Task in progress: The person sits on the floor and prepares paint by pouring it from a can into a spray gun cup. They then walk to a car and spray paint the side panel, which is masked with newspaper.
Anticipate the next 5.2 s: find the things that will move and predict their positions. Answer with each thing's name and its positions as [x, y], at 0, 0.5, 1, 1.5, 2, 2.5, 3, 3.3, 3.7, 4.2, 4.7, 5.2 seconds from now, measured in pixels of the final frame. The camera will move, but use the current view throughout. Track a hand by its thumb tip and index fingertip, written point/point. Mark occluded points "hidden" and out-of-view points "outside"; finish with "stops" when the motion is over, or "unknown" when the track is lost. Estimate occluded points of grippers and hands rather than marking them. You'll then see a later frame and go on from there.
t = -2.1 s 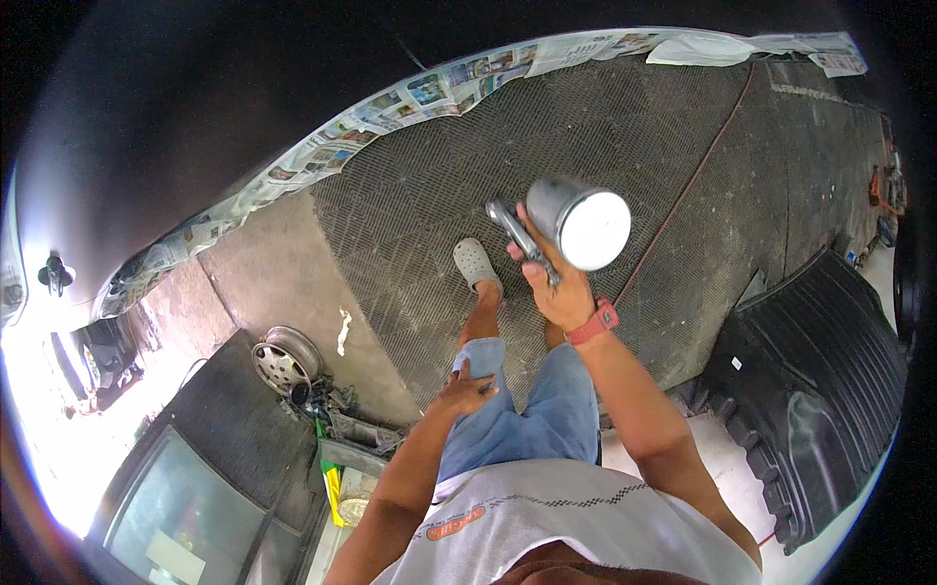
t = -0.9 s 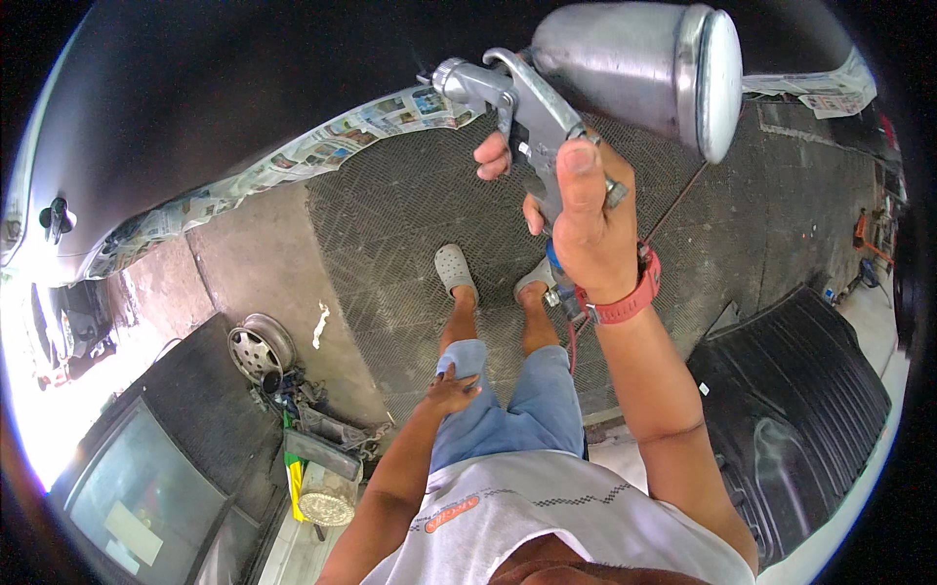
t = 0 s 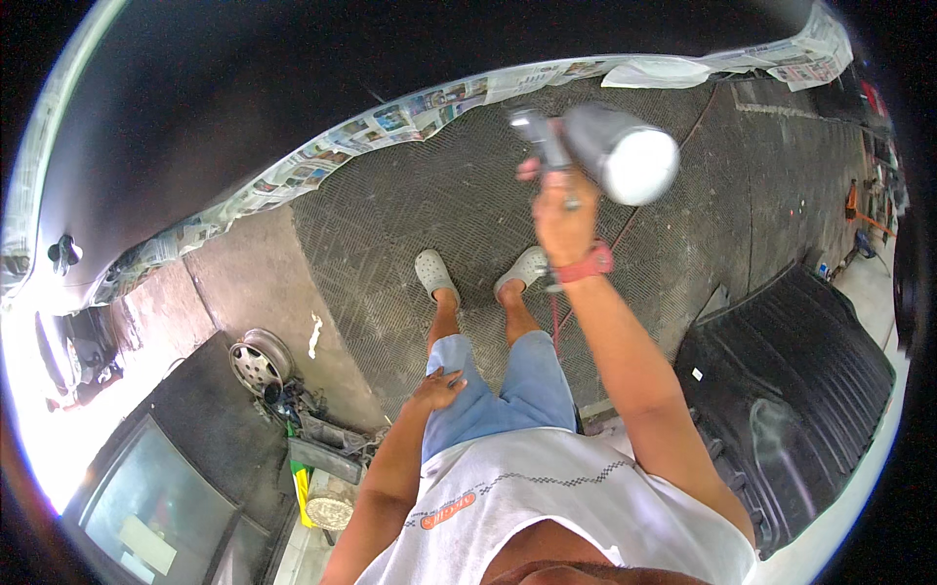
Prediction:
silver spray gun with paint cup and air hose: [583, 146] [622, 104] [730, 122] [502, 119] [689, 100] [816, 133] [761, 106] [583, 86] [544, 64] [803, 107] [858, 121] [785, 50]
left hand: [465, 382]/[460, 371] [474, 368]/[465, 360] [484, 322]/[473, 314] [491, 311]/[483, 304] [490, 330]/[483, 327] [517, 326]/[510, 321] [502, 342]/[496, 336] [466, 357]/[463, 353] [452, 378]/[448, 374] [491, 334]/[484, 329] [505, 332]/[495, 328] [473, 335]/[469, 330]
right hand: [548, 169]/[545, 137] [596, 120]/[583, 121] [705, 130]/[698, 110] [493, 157]/[477, 137] [675, 112]/[653, 114] [820, 124]/[794, 120] [762, 107]/[727, 107] [569, 111]/[543, 107] [550, 82]/[509, 99] [804, 108]/[775, 110] [856, 109]/[833, 104] [793, 57]/[743, 53]

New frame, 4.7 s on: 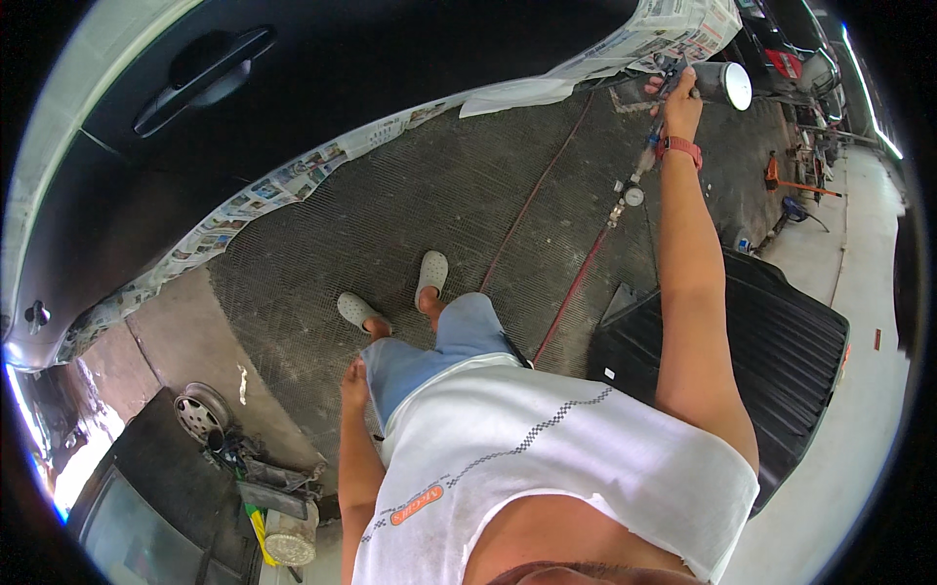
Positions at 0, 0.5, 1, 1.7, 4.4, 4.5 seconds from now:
silver spray gun with paint cup and air hose: [694, 82] [483, 58] [211, 145] [676, 48] [248, 231] [239, 236]
left hand: [363, 361]/[360, 358] [339, 365]/[340, 362] [309, 388]/[308, 385] [332, 348]/[326, 344] [119, 488]/[114, 458] [133, 477]/[133, 453]
right hand: [688, 69]/[660, 76] [481, 64]/[447, 84] [210, 167]/[211, 177] [678, 42]/[643, 50] [231, 243]/[242, 244] [224, 246]/[235, 247]

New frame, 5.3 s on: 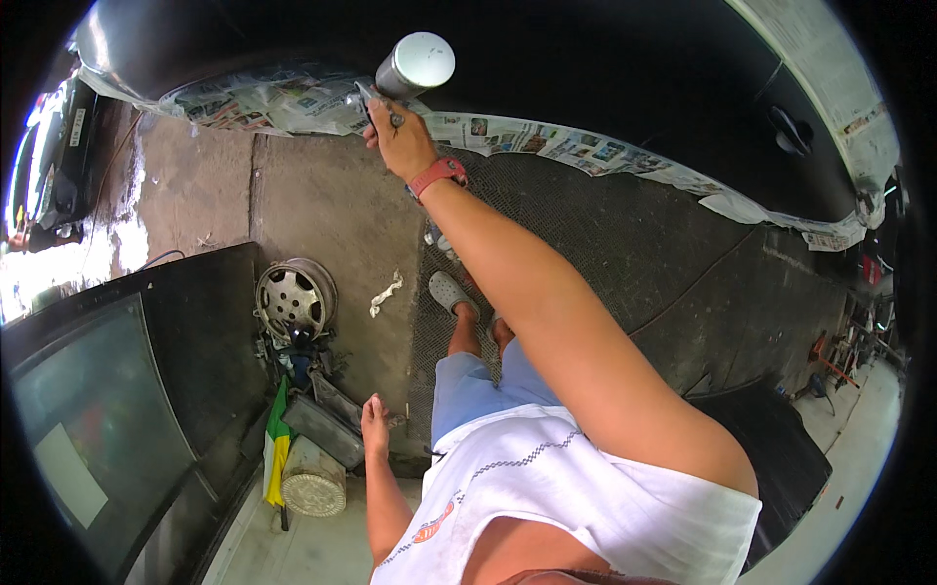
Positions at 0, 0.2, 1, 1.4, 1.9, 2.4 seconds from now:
silver spray gun with paint cup and air hose: [392, 85] [495, 86] [744, 205] [492, 93] [276, 53] [646, 102]
left hand: [376, 399]/[380, 397] [391, 392]/[394, 391] [404, 382]/[407, 386] [342, 361]/[348, 360] [320, 367]/[329, 372] [325, 321]/[329, 323]
right hand: [378, 105]/[376, 95] [475, 106]/[466, 101] [740, 195]/[711, 187] [467, 102]/[449, 119] [259, 73]/[262, 85] [633, 100]/[602, 99]

